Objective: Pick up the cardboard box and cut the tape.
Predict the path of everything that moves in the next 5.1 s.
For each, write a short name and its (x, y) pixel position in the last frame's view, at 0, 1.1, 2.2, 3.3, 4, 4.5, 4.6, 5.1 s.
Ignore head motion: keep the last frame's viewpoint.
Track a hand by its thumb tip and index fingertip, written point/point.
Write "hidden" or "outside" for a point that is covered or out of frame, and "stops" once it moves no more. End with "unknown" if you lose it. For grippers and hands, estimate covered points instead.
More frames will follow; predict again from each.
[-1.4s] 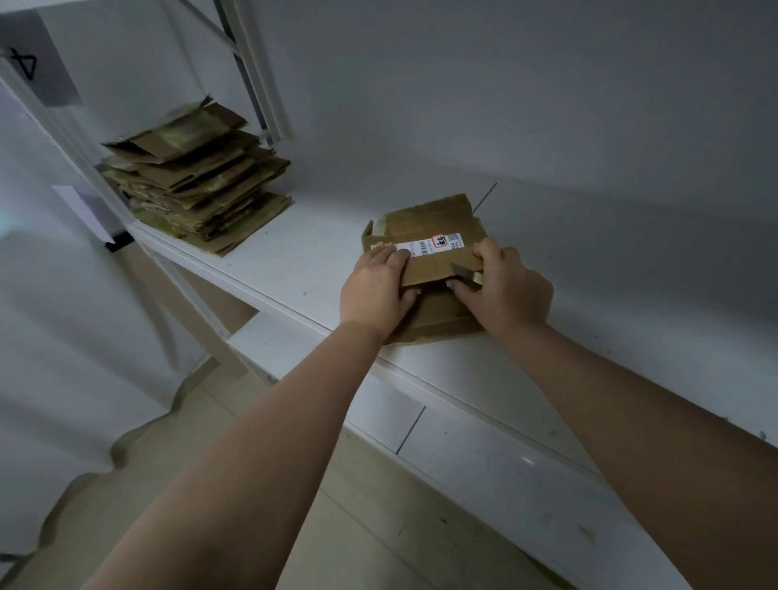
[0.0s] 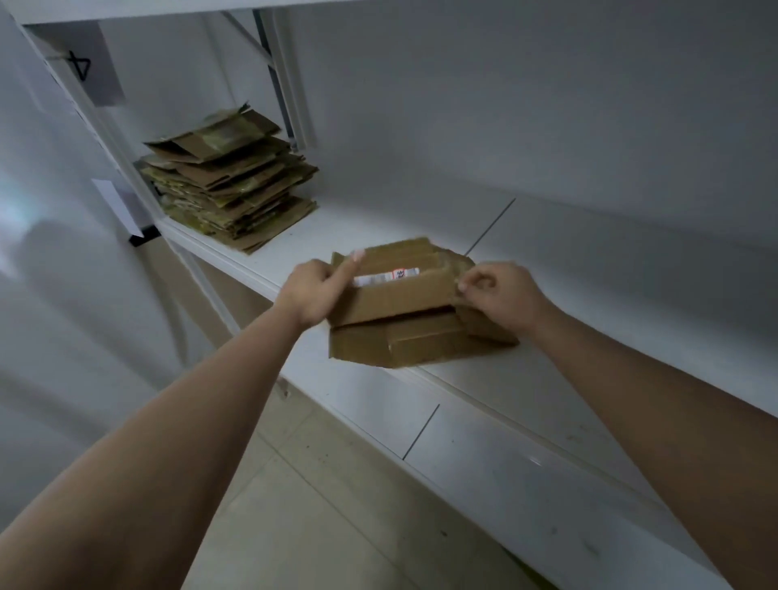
cardboard box with white label: (413, 302) (411, 328) (411, 325) (410, 321) (403, 291) (289, 201) (276, 189) (221, 120)
yellow utility knife: hidden (433, 318) (435, 319) (451, 341) (464, 283) (332, 214) (314, 204) (249, 116)
left hand: (366, 248)/(350, 291) (431, 333)/(400, 283) (405, 327)/(392, 292) (426, 349)/(419, 318) (391, 320)/(336, 276) (232, 216)/(214, 176) (212, 201)/(200, 163) (148, 114)/(151, 97)
right hand: (454, 286)/(457, 286) (419, 319)/(418, 280) (426, 315)/(423, 281) (447, 339)/(431, 317) (458, 287)/(462, 280) (329, 226)/(346, 207) (311, 213)/(329, 196) (240, 114)/(262, 104)

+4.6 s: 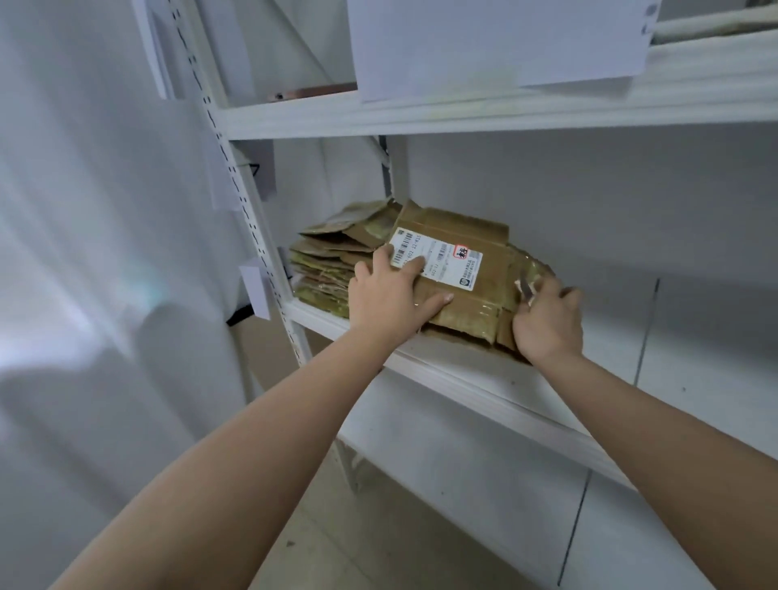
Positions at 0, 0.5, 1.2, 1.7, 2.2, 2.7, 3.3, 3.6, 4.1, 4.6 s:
cardboard box with white label: (462, 276) (390, 213) (370, 225) (377, 245) (381, 261) (377, 251) (353, 219) stops
yellow utility knife: (526, 292) (438, 209) (390, 217) (375, 244) (378, 259) (379, 249) (431, 253) (477, 309) (548, 370) (541, 365)
left hand: (448, 293)/(420, 255) (357, 211)/(348, 196) (330, 222)/(330, 213) (359, 235)/(366, 216) (362, 256)/(370, 235) (356, 251)/(365, 226) (369, 218)/(383, 214) (417, 261)/(430, 253) (500, 367)/(507, 351) (494, 355)/(501, 335)
right hand: (529, 302)/(539, 284) (434, 209)/(448, 199) (385, 212)/(405, 214) (372, 240)/(376, 239) (376, 258)/(386, 237) (370, 243)/(381, 235) (424, 241)/(438, 249) (468, 312)/(488, 306) (546, 372)/(552, 355) (543, 362)/(546, 347)

